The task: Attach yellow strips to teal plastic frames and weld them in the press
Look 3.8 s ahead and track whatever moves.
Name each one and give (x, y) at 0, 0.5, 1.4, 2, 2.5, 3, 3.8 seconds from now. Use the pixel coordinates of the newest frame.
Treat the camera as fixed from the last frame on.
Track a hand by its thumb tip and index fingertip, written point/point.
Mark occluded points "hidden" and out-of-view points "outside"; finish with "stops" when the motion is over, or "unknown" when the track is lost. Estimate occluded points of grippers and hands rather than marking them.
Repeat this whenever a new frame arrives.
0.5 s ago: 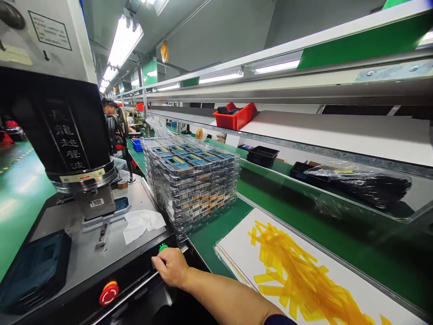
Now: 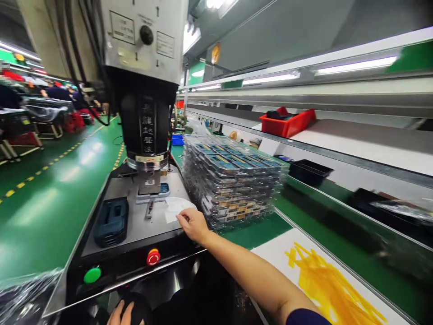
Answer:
teal plastic frame with yellow strip: (158, 190) (149, 189) (149, 189) (164, 279) outside outside outside
right hand: (177, 216)/(179, 219) (155, 195)/(155, 194) (151, 193)/(153, 194) (173, 284)/(176, 285) (178, 310)/(175, 303) (177, 305)/(174, 311) (173, 306)/(173, 320)

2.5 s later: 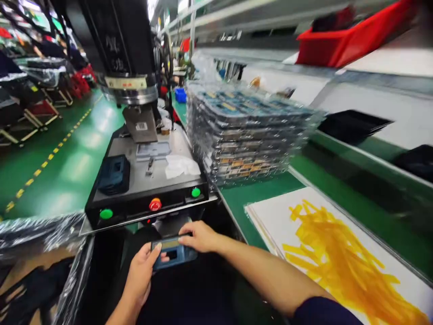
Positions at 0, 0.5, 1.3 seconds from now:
left hand: (162, 246)/(163, 248) (150, 242)/(157, 248) (160, 246)/(157, 250)
right hand: (179, 243)/(178, 239) (179, 240)/(177, 243) (175, 240)/(176, 248)

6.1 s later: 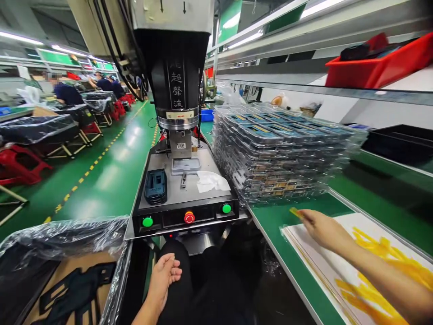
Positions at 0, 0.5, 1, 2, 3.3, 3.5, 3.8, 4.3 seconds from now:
teal plastic frame: (156, 183) (155, 183) (138, 184) (205, 274) (197, 203) (194, 173) (189, 165) (187, 164)
yellow strip: (296, 213) (211, 244) (221, 235) (200, 255) (193, 207) (190, 176) (185, 167) (183, 166)
left hand: (176, 255)/(174, 255) (150, 192)/(142, 195) (136, 195)/(137, 195) (198, 263)/(202, 255) (188, 259)/(186, 256) (184, 262)/(183, 261) (180, 261)/(182, 262) (178, 259)/(182, 260)
right hand: (285, 216)/(280, 217) (216, 250)/(216, 257) (220, 237)/(212, 235) (214, 276)/(204, 267) (208, 217)/(203, 194) (200, 182)/(199, 168) (194, 171)/(192, 161) (189, 167)/(189, 162)

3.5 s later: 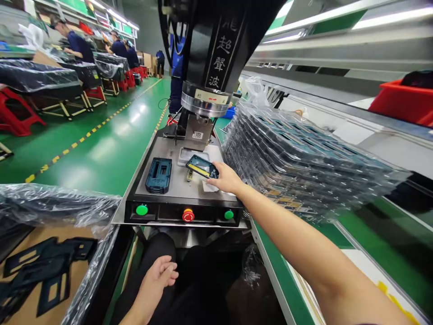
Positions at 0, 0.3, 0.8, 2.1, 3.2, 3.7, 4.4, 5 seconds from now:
teal plastic frame: (202, 168) (198, 157) (196, 156) (198, 155) (198, 155) (198, 155) (191, 154) (191, 155)
yellow strip: (199, 171) (194, 159) (191, 158) (195, 158) hidden hidden (188, 157) (187, 158)
left hand: (173, 261)/(171, 257) (170, 259)/(170, 258) (168, 257)/(170, 256) (158, 234)/(151, 216) (167, 256)/(163, 242) (165, 255)/(162, 242) stops
right hand: (208, 180)/(210, 164) (203, 166)/(203, 155) (197, 160)/(198, 154) (226, 217)/(226, 226) (224, 219)/(223, 226) (211, 178)/(211, 181) (194, 159)/(195, 161) (194, 160)/(195, 164)

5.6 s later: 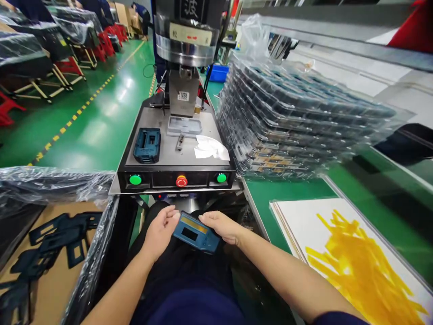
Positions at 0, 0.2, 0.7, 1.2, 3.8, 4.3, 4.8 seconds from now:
teal plastic frame: (197, 233) (196, 239) (192, 237) (186, 238) hidden hidden hidden
yellow strip: (194, 225) (192, 230) (191, 230) (185, 229) hidden hidden hidden
left hand: (176, 214)/(175, 208) (187, 221)/(184, 217) (183, 226)/(178, 217) (176, 221)/(173, 214) unknown
right hand: (198, 215)/(204, 226) (195, 229)/(200, 232) (195, 228)/(192, 228) (194, 222)/(187, 223) (278, 24)/(280, 36) (351, 200)/(343, 198) (332, 217)/(334, 222)

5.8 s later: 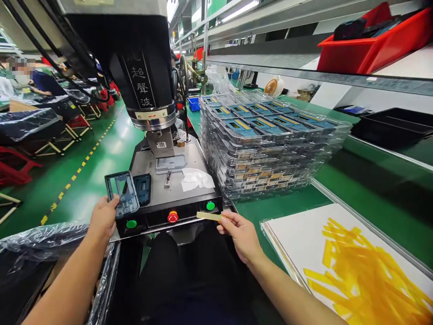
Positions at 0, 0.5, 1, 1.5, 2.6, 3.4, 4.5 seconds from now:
teal plastic frame: (122, 193) (177, 255) (192, 251) (192, 249) (192, 250) (194, 248) (179, 238)
yellow strip: (209, 216) (194, 228) (193, 237) (192, 237) (197, 229) (190, 238) (174, 241)
left hand: (120, 195)/(122, 196) (176, 255)/(173, 239) (180, 239)/(186, 236) (183, 239)/(187, 233) (182, 239)/(185, 234) (185, 239)/(190, 234) (170, 241)/(173, 229)
right hand: (221, 217)/(221, 214) (203, 231)/(203, 227) (205, 243)/(199, 240) (200, 257)/(191, 252) (208, 227)/(207, 229) (200, 256)/(192, 250) (189, 255)/(182, 226)

